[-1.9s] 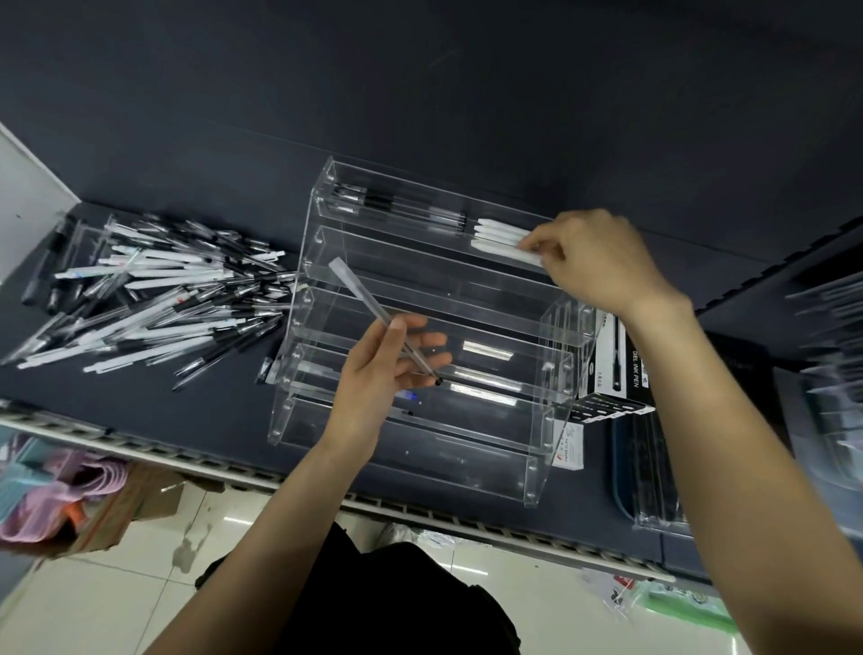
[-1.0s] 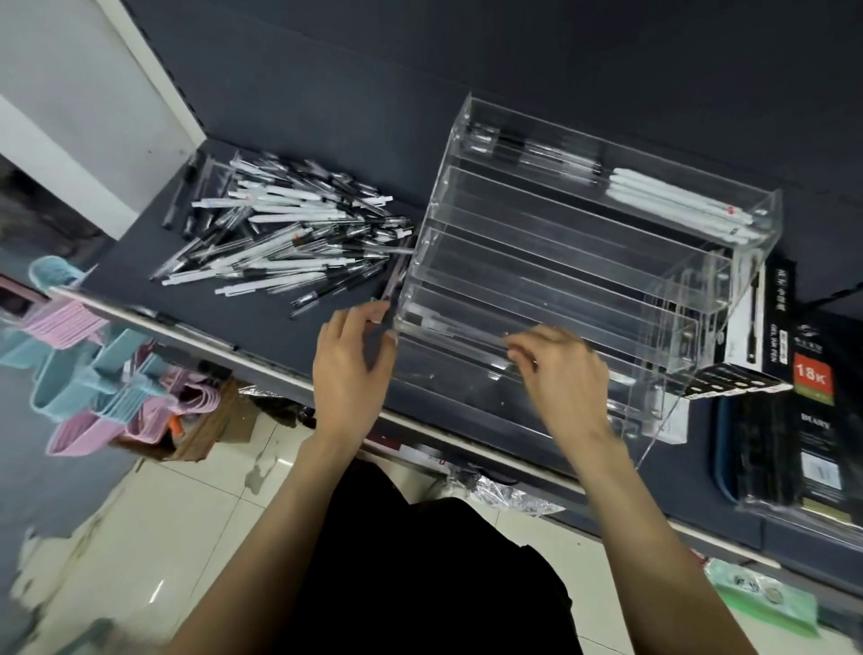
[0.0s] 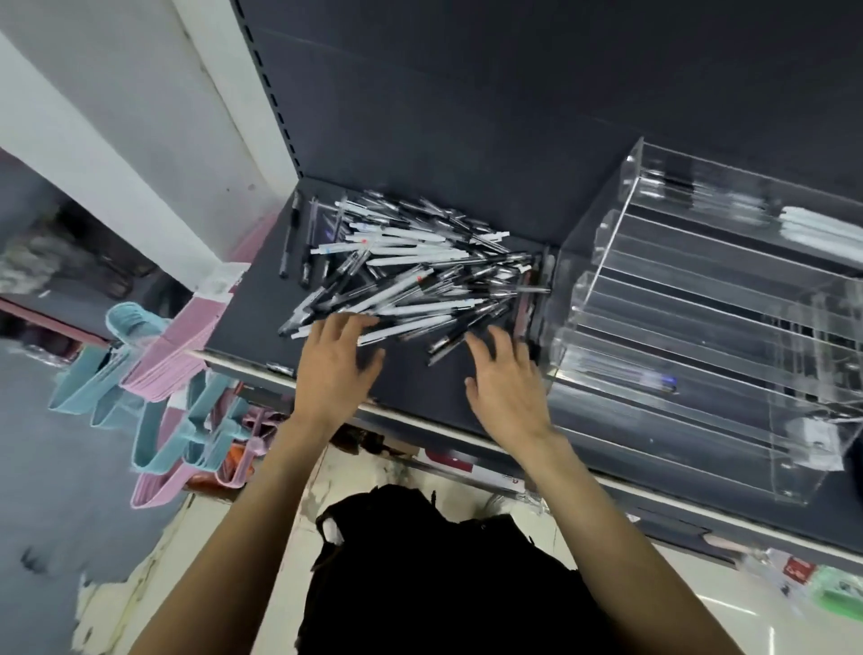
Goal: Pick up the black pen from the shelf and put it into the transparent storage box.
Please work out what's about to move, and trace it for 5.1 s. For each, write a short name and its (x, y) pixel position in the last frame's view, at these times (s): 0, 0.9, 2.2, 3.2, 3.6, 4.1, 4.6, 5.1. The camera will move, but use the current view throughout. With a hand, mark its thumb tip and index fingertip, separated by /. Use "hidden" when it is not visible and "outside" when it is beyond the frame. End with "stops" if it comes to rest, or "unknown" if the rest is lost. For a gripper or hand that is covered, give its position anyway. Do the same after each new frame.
frosted red pen: (520, 321) (498, 340) (391, 330) (406, 311) (416, 311) (394, 321) (393, 348) (358, 305)
white pen: (398, 328) (406, 320) (352, 323) (289, 305) (368, 315) (365, 325) (362, 339) (337, 328)
clear black pen: hidden hidden (373, 308) (311, 307) (384, 306) (380, 318) (365, 270) (366, 319)
left hand: (375, 351)/(371, 325) (399, 325)/(397, 334) (375, 311)/(379, 287) (315, 286)/(314, 270) (390, 311)/(402, 285) (395, 328)/(401, 304) (392, 340)/(397, 311) (368, 318)/(373, 291)
right hand: (471, 374)/(471, 330) (474, 357)/(518, 349) (412, 342)/(429, 350) (463, 323)/(460, 306) (405, 236)/(385, 222) (358, 262)/(345, 251) (355, 208)/(367, 202) (401, 342)/(393, 331)

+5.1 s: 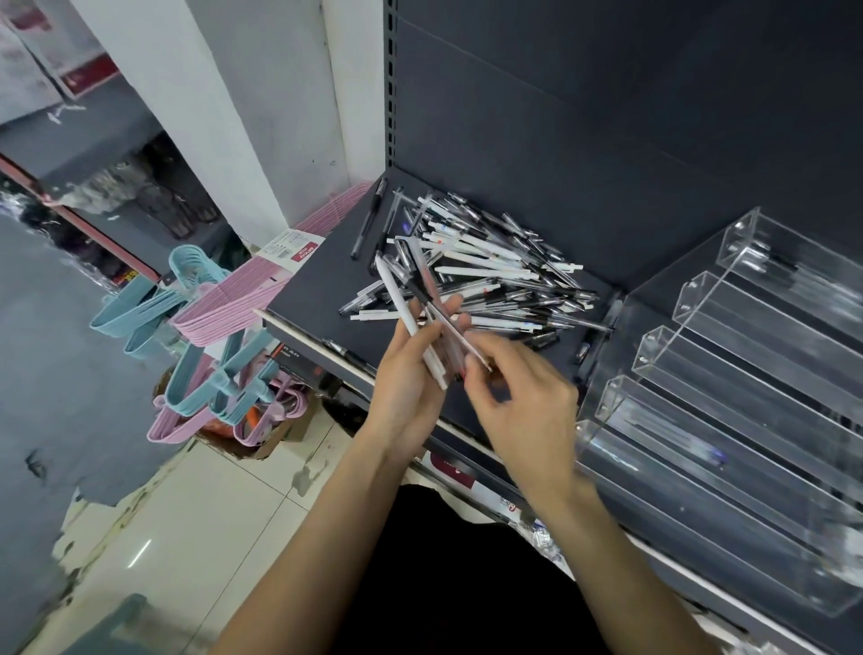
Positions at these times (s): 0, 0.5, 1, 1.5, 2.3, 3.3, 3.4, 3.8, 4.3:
frosted red pen: (436, 304) (444, 304) (531, 309) (723, 449) (651, 412) (674, 423) stops
white pen: (410, 321) (423, 322) (505, 337) (571, 401) (605, 468) (674, 387) (679, 383) (690, 377) (710, 358)
clear black pen: (442, 320) (438, 309) (534, 329) (610, 403) (649, 465) outside (852, 272) (840, 275) outside
clear black pen: hidden hidden (520, 341) (592, 409) (634, 479) (696, 393) (703, 392) (716, 385) (737, 362)
left hand: (442, 320)/(450, 294) (456, 324)/(469, 305) (549, 345)/(564, 311) (599, 402)/(611, 382) (626, 450)/(646, 424) (705, 375)/(730, 383) (707, 370)/(735, 380) (718, 365)/(747, 372) (745, 346)/(776, 345)
right hand: (475, 351)/(469, 339) (463, 384)/(456, 358) (540, 378)/(555, 370) (788, 503)/(787, 496) (740, 477)/(718, 471) outside outside/(858, 271) (846, 295)/(838, 286) outside

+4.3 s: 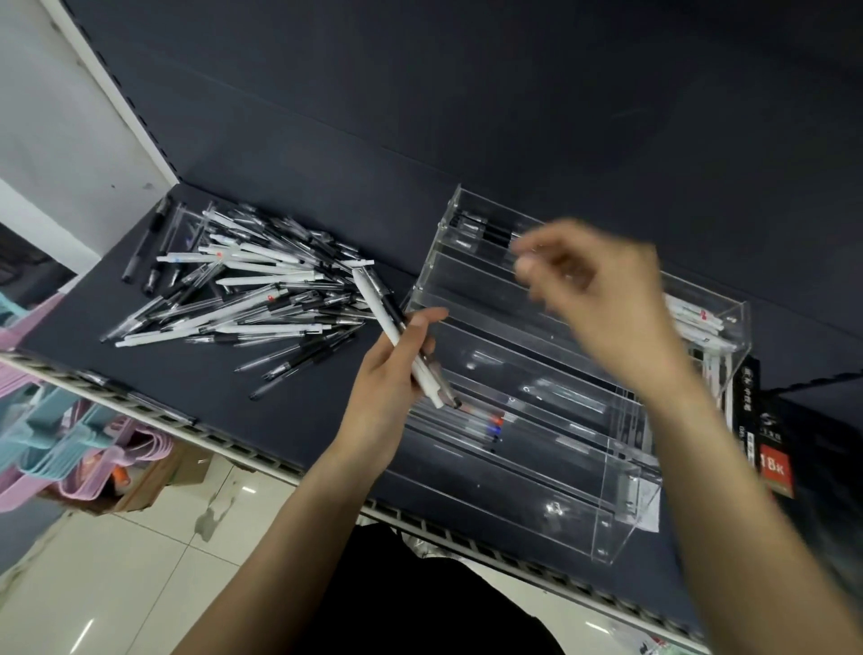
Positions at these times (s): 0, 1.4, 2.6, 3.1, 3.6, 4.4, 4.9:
white pen: (396, 335) (436, 337) (681, 286) (656, 286) (658, 287) (618, 279) hidden
clear black pen: (410, 335) (517, 231) hidden hidden hidden hidden hidden
left hand: (425, 318)/(457, 313) (444, 325)/(461, 313) (605, 294)/(583, 292) (606, 298)/(608, 296) (615, 306)/(616, 276) (160, 369)/(158, 342) (245, 314)/(247, 288)
right hand: (512, 269)/(506, 257) (548, 285)/(552, 274) (740, 302)/(724, 297) (713, 286)/(700, 284) (698, 292)/(710, 292) (296, 419)/(275, 385) (324, 392)/(305, 363)

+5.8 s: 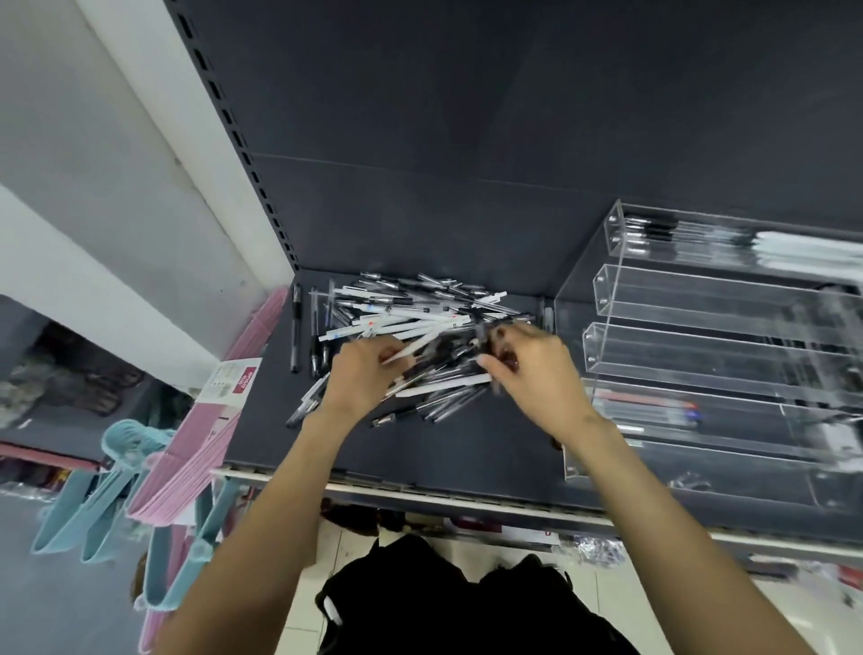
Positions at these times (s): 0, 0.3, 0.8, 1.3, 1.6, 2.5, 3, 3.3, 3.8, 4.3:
white pen with orange mark: (409, 350) (410, 359) (418, 407) (394, 440) (345, 446) (352, 459) (331, 405) (368, 392) (621, 373) outside
clear black pen: hidden (441, 311) (432, 365) (413, 418) (357, 423) (376, 429) (394, 450) (377, 421) (573, 377) (840, 380)
clear black pen: (483, 344) (461, 360) (444, 377) (422, 405) (410, 412) (373, 431) (393, 451) (372, 417) (550, 377) (790, 380)
clear black pen: hidden (487, 343) (454, 341) (428, 393) (412, 403) (366, 434) (389, 456) (364, 421) (538, 379) (773, 383)
left hand: (410, 358)/(406, 360) (420, 357)/(434, 359) (424, 391)/(447, 386) (418, 425)/(431, 412) (358, 417)/(371, 398) (376, 428)/(386, 408) (390, 448)/(395, 427) (379, 413)/(380, 399) (573, 382)/(580, 376) (827, 387)/(811, 382)
right hand: (480, 351)/(491, 353) (455, 343)/(457, 347) (427, 368)/(439, 367) (393, 321)/(396, 340) (423, 338)/(430, 337) (353, 392)/(337, 373) (312, 310)/(330, 318) (432, 383)/(435, 369) (615, 406)/(620, 388) outside/(860, 369)

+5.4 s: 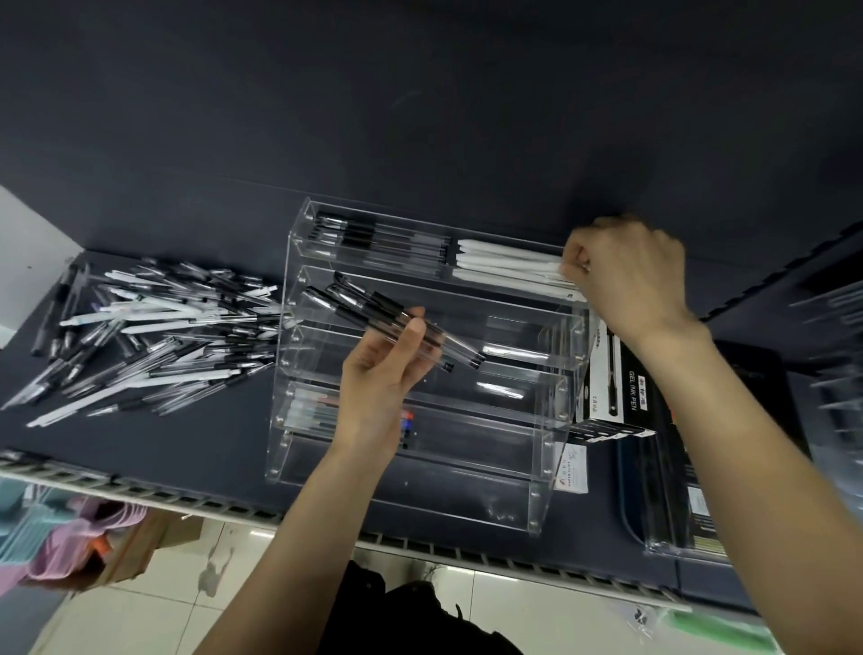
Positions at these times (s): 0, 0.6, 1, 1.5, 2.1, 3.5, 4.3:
white pen with orange mark: (519, 254) (469, 260) (469, 260) (469, 260) (469, 260) hidden hidden
clear black pen: (429, 327) (422, 332) (356, 337) (380, 234) (356, 232) hidden hidden
clear black pen: (401, 316) (394, 324) (332, 327) (293, 337) (293, 314) (370, 238) (370, 238)
clear black pen: (375, 328) (371, 334) (316, 342) (276, 347) (287, 323) (353, 223) (374, 229)
left hand: (419, 328)/(428, 316) (411, 332)/(421, 321) (351, 335)/(364, 320) (303, 332)/(311, 312) (310, 311)/(333, 310) (311, 242)/(308, 227) (325, 254)/(333, 225)
right hand: (570, 252)/(575, 258) (476, 282)/(478, 276) (367, 346)/(358, 338) (394, 227)/(395, 226) (337, 336)/(328, 325) (409, 260)/(408, 254) (408, 244)/(404, 245)

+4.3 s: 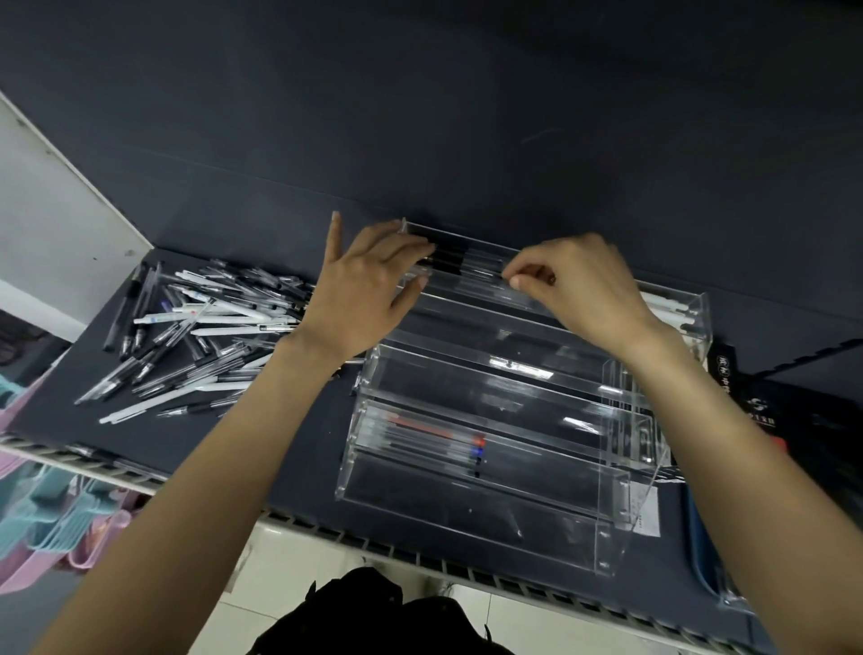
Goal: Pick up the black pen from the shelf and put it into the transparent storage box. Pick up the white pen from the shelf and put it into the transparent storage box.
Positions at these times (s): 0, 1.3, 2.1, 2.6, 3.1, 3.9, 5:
bunch of black and white pens: hidden (158, 376) (178, 368) (124, 325) (93, 347) (80, 389) (48, 397)
bunch of white and black pens: hidden (252, 377) (257, 382) (201, 357) (147, 360) (114, 387) (78, 397)
clear black pen: hidden hidden hidden (228, 307) (170, 321) (112, 346) (80, 371)
left hand: (421, 278)/(425, 247) (174, 398)/(186, 350) (178, 376)/(190, 374) (118, 355)/(142, 353) (88, 380)/(124, 362) (90, 419)/(111, 402) (67, 425)/(81, 402)
right hand: (508, 274)/(501, 274) (268, 428)/(252, 389) (297, 429)/(275, 411) (178, 348)/(208, 355) (113, 354)/(159, 367) (101, 394)/(114, 399) (48, 351)/(52, 338)

